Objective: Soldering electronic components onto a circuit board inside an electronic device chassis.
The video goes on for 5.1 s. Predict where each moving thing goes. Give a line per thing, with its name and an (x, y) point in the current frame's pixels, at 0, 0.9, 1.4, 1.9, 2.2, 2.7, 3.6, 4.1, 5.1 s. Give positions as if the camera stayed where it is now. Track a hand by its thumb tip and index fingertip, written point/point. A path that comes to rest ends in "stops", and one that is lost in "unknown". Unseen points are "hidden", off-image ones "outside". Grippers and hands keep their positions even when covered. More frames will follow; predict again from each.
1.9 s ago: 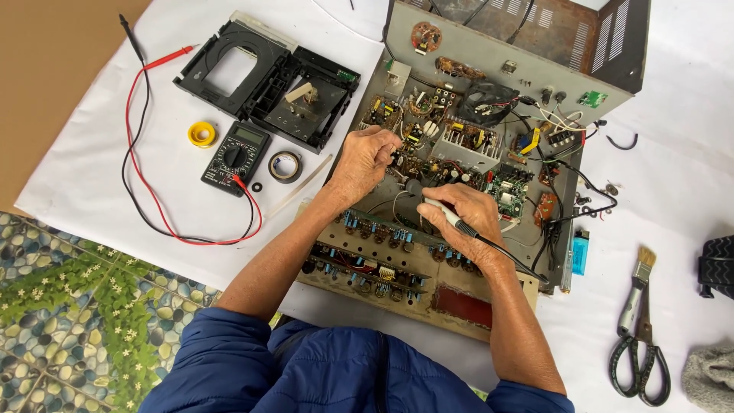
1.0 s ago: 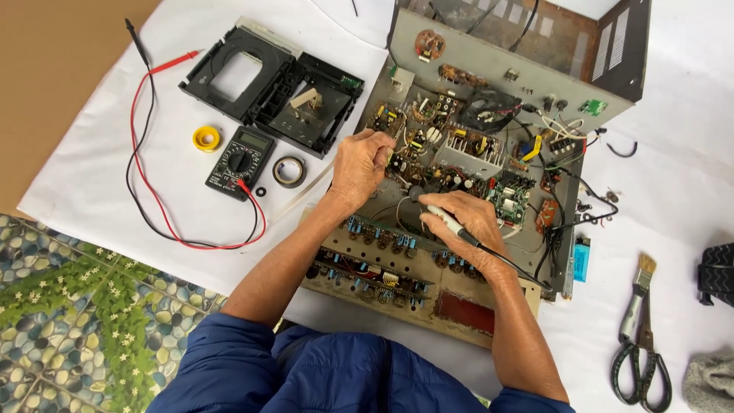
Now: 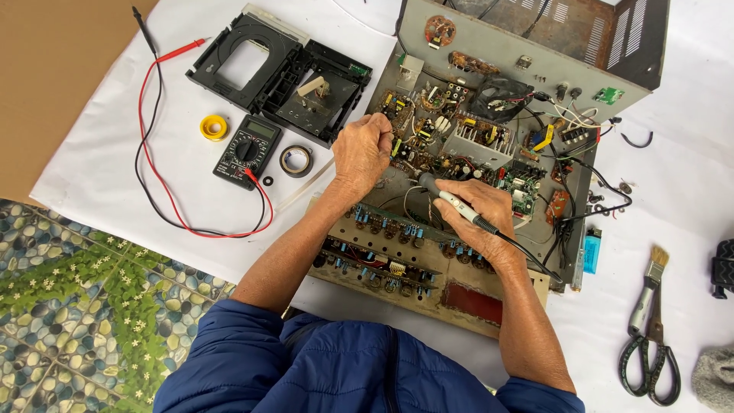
left hand: (387, 139)/(386, 139) (390, 136)/(385, 138) (391, 140)/(385, 138) (392, 141)/(386, 140) (391, 141)/(386, 140) (393, 140)/(389, 141) (398, 140)/(396, 146) (400, 137)/(398, 144) (399, 147)/(393, 148)

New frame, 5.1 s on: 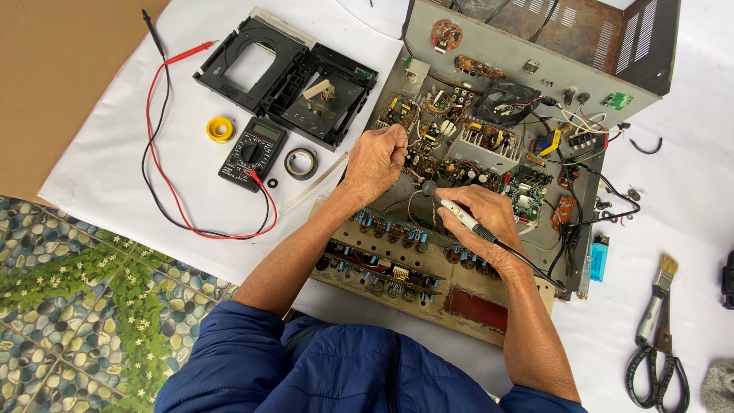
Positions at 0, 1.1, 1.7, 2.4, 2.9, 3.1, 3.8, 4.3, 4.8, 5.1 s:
left hand: (405, 150)/(398, 152) (403, 151)/(401, 154) (405, 148)/(403, 152) (401, 148)/(402, 154) (400, 145)/(399, 151) (403, 143)/(400, 150) (402, 133)/(399, 146) (401, 150)/(399, 145) (405, 136)/(399, 141) (403, 139)/(396, 148)

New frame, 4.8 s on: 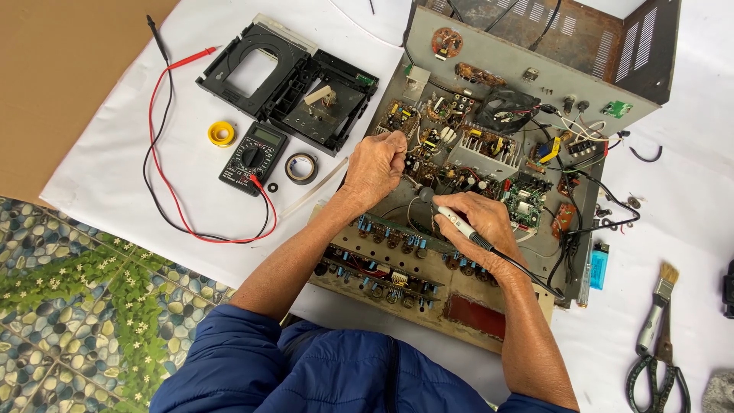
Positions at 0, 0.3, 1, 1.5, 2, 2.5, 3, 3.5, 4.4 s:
left hand: (405, 142)/(400, 147) (404, 145)/(397, 155) (401, 156)/(395, 159) (400, 156)/(393, 158) (396, 161)/(392, 161) (400, 156)/(395, 159) (399, 155)/(393, 161) (399, 152)/(395, 156) (393, 160)/(390, 158)
right hand: (435, 212)/(433, 202) (435, 207)/(443, 200) (430, 215)/(432, 203) (430, 209)/(443, 206) (427, 212)/(437, 203) (432, 215)/(431, 203) (434, 215)/(431, 200) (436, 215)/(432, 201) (441, 206)/(450, 214)

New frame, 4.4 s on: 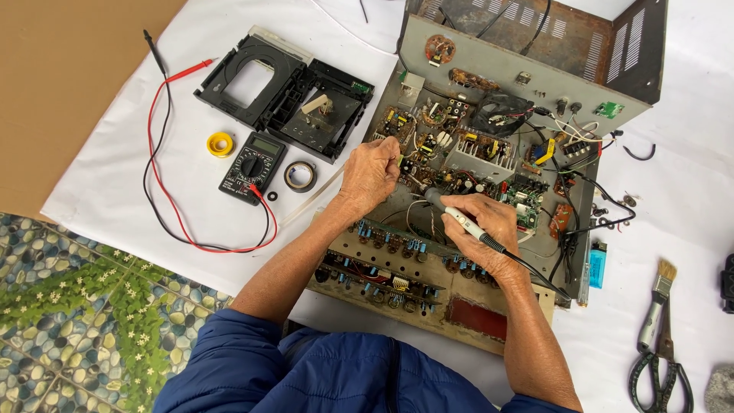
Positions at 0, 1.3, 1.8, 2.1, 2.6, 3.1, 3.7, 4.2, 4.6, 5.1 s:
white and grey soldering iron: (459, 217) (468, 208) (448, 220) (445, 224) (444, 223) (452, 219) (451, 222) (455, 223) (462, 220) (452, 221)
left hand: (391, 166)/(388, 164) (396, 169)/(386, 172) (397, 166)/(386, 172) (399, 152)/(398, 167) (397, 157)/(397, 160) (394, 164)/(392, 164) (393, 153)/(390, 159) (396, 148)/(395, 153) (398, 149)/(400, 155) (400, 154)/(403, 157)
right hand: (439, 210)/(449, 218) (460, 204)/(463, 193) (429, 218)/(428, 207) (429, 214)/(435, 209) (431, 216)/(433, 208) (432, 213)/(436, 204) (426, 213)/(435, 207) (433, 221)/(436, 212) (444, 211)/(449, 211) (429, 218)/(439, 211)

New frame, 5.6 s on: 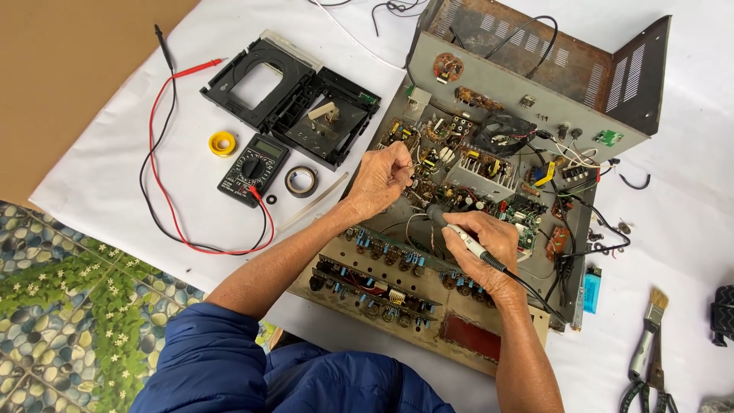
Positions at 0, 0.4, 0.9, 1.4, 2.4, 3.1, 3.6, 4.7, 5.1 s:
white and grey soldering iron: (460, 234) (461, 232) (456, 234) (450, 238) (449, 239) (450, 234) (457, 227) (479, 215) (522, 148)
short thin solder wire: (412, 177) (409, 177) (397, 183) (398, 182) (402, 176) (385, 162) (394, 138) (402, 133) (404, 132)
left hand: (404, 167)/(406, 171) (401, 171)/(403, 171) (392, 179)/(390, 180) (392, 179)/(390, 180) (398, 172)/(397, 175) (380, 159)/(381, 162) (388, 135)/(387, 140) (399, 133)/(396, 137) (404, 129)/(398, 133)
right hand: (438, 222)/(448, 216) (438, 222)/(453, 217) (428, 226)/(441, 225) (433, 236)/(431, 220) (420, 234)/(442, 238) (434, 235)/(431, 219) (443, 223)/(441, 206) (458, 215)/(464, 203) (512, 137)/(511, 138)

